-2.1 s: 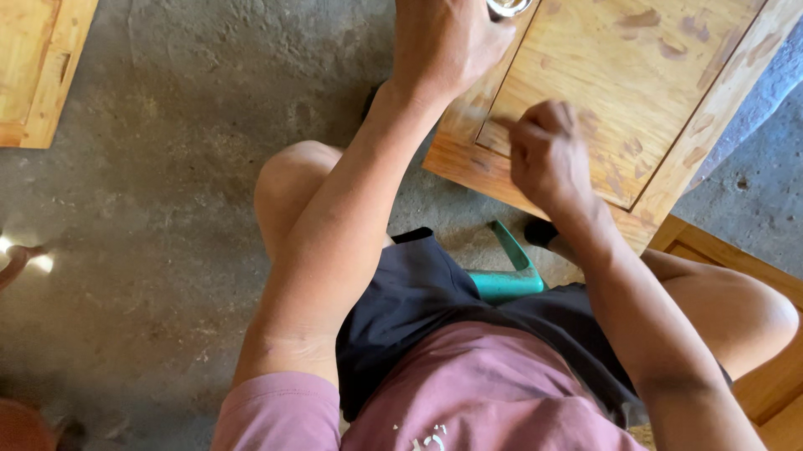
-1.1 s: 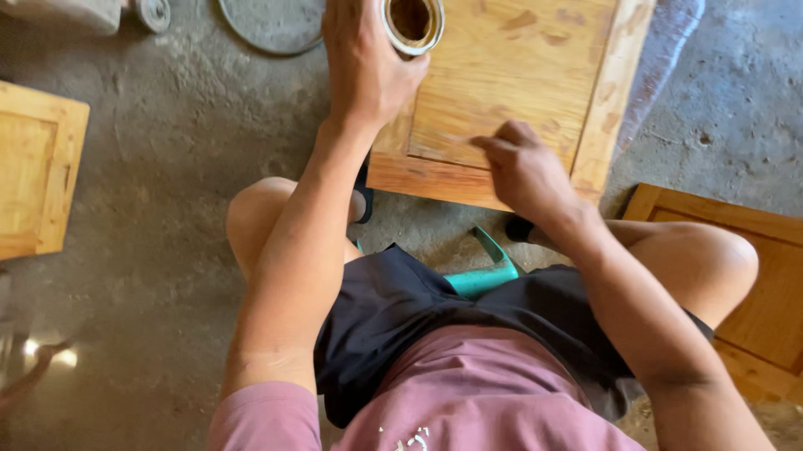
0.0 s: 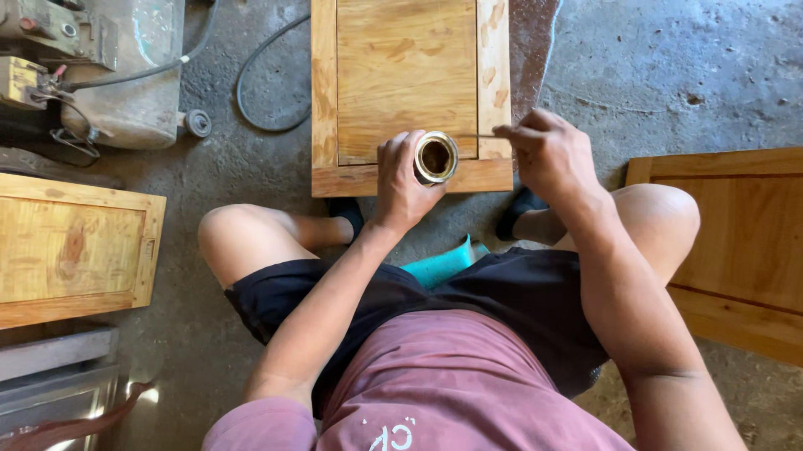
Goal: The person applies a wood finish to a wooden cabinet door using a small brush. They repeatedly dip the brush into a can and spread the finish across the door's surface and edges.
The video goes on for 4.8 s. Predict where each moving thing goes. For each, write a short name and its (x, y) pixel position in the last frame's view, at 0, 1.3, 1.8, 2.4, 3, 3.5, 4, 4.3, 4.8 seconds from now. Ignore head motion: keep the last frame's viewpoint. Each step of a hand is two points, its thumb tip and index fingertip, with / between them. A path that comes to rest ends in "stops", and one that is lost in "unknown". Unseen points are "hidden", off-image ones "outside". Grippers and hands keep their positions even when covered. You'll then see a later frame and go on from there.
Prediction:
small open tin of brown wood finish: (434, 159) (418, 105) (419, 104) (427, 102) (427, 99) (429, 99) (432, 97) (433, 97) (440, 101)
thin metal applicator blade: (481, 135) (523, 42) (515, 57) (504, 83) (499, 77) (503, 82) (503, 83) (514, 62) (528, 23)
left hand: (444, 172)/(423, 130) (433, 124)/(403, 76) (434, 125)/(405, 75) (441, 123)/(414, 73) (444, 126)/(416, 68) (446, 123)/(420, 66) (448, 123)/(421, 66) (449, 124)/(424, 67) (453, 128)/(427, 70)
right hand: (520, 140)/(498, 129) (558, 51)/(543, 42) (544, 63)/(533, 58) (533, 75)/(520, 70) (527, 80)/(514, 85) (532, 81)/(522, 80) (531, 85)/(518, 82) (537, 68)/(527, 65) (557, 30)/(544, 27)

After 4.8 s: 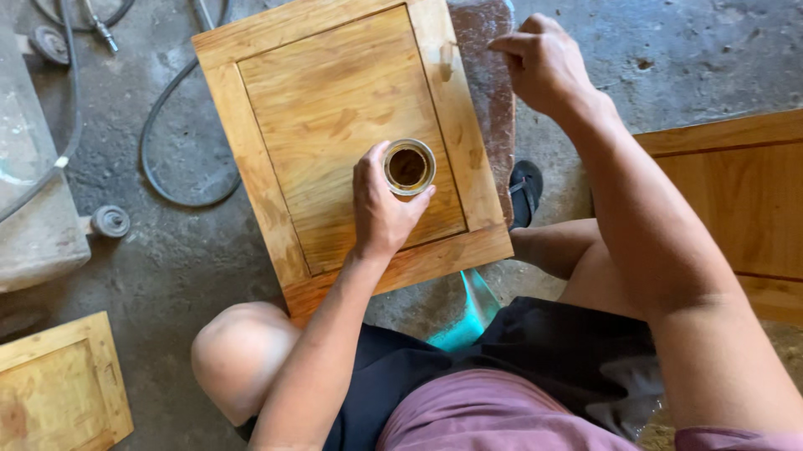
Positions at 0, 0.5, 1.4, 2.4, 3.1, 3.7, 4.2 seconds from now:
small open tin of brown wood finish: (408, 168) (414, 167) (416, 167) (419, 167) (422, 171) (386, 237) (370, 206)
thin metal applicator blade: (474, 48) (471, 130) (463, 56) (448, 23) (494, 41) (448, 167) (435, 97)
left hand: (430, 188)/(385, 142) (436, 187)/(391, 140) (437, 188)/(393, 140) (436, 188)/(396, 141) (436, 187)/(400, 146) (409, 255)/(363, 223) (389, 226)/(345, 192)
right hand: (508, 49)/(493, 47) (503, 114)/(486, 116) (495, 56)/(480, 54) (480, 28)/(461, 23) (520, 31)/(513, 44) (474, 173)/(464, 166) (467, 106)/(453, 107)

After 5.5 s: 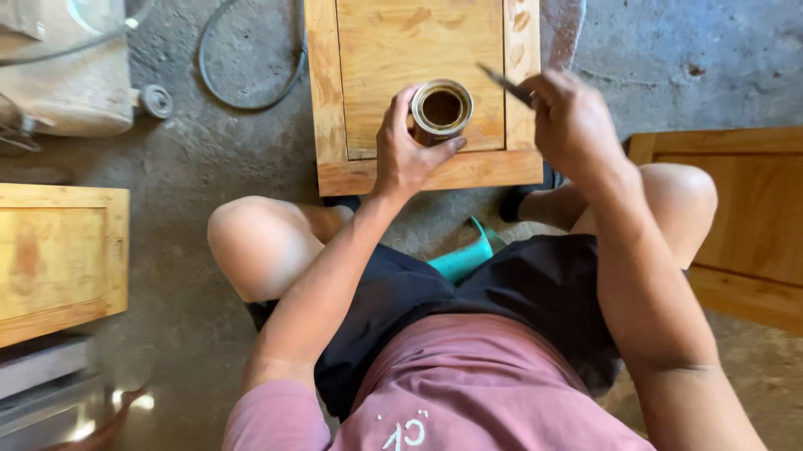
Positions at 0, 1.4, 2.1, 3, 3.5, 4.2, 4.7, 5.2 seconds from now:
small open tin of brown wood finish: (440, 111) (433, 192) (435, 187) (424, 182) (434, 183) (429, 179) (425, 175) (418, 172)
thin metal applicator blade: (508, 85) (522, 191) (499, 209) (543, 186) (521, 177) (501, 185) (496, 178) (493, 175)
left hand: (462, 140)/(424, 90) (453, 209)/(413, 176) (458, 206)/(414, 170) (446, 199)/(406, 164) (454, 203)/(416, 165) (450, 196)/(410, 161) (448, 191)/(405, 159) (442, 187)/(398, 158)
right hand: (543, 95)/(529, 91) (549, 204)/(530, 191) (526, 223)/(507, 212) (570, 198)/(563, 195) (546, 195)/(531, 182) (523, 200)/(514, 189) (515, 201)/(505, 187) (508, 196)/(499, 180)

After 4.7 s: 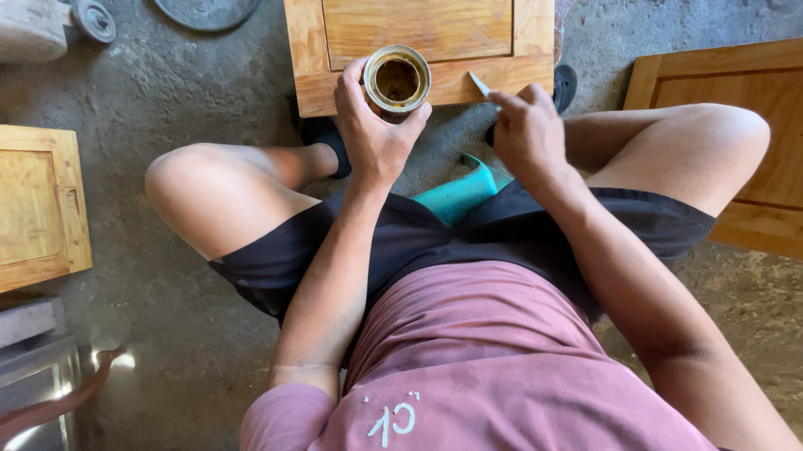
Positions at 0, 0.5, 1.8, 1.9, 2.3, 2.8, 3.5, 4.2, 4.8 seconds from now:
small open tin of brown wood finish: (397, 81) (388, 78) (400, 78) (401, 80) (407, 84) (413, 87) (429, 96) (416, 43) (483, 12)
thin metal applicator blade: (483, 86) (480, 83) (500, 98) (485, 109) (525, 75) (516, 37) (456, 58) outside outside
wooden panelled cabinet door: (420, 29) (420, 29) (420, 29) (420, 29) (420, 29) (420, 29) (420, 29) (420, 29) outside
left hand: (426, 102)/(370, 59) (418, 96)/(362, 57) (427, 103)/(375, 58) (428, 104)/(376, 57) (430, 109)/(383, 62) (434, 114)/(392, 64) (449, 121)/(408, 61) (420, 118)/(378, 86) (372, 94)/(367, 87)
right hand: (505, 114)/(494, 98) (497, 109)/(487, 89) (519, 130)/(508, 108) (512, 131)/(499, 112) (525, 111)/(519, 91) (534, 70)/(524, 49) (470, 82)/(472, 55) (399, 84)/(435, 10) (463, 33)/outside

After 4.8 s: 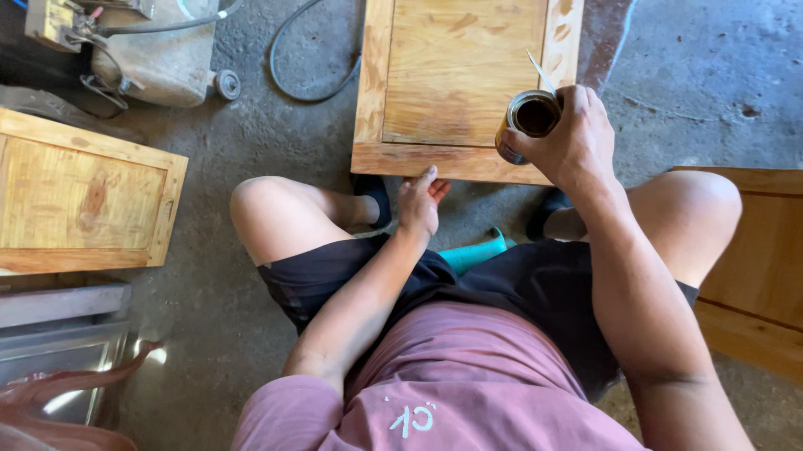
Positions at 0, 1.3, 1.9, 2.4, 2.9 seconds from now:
small open tin of brown wood finish: (529, 123) (737, 104) (625, 105) (474, 143) (460, 108)
thin metal applicator blade: (543, 75) outside (639, 99) (478, 111) (510, 108)
wooden panelled cabinet door: (464, 69) hidden (484, 63) (485, 77) (485, 77)
right hand: (511, 135)/(558, 106) (753, 89)/(782, 97) (610, 104)/(660, 95) (465, 168)/(504, 111) (560, 108)/(540, 100)

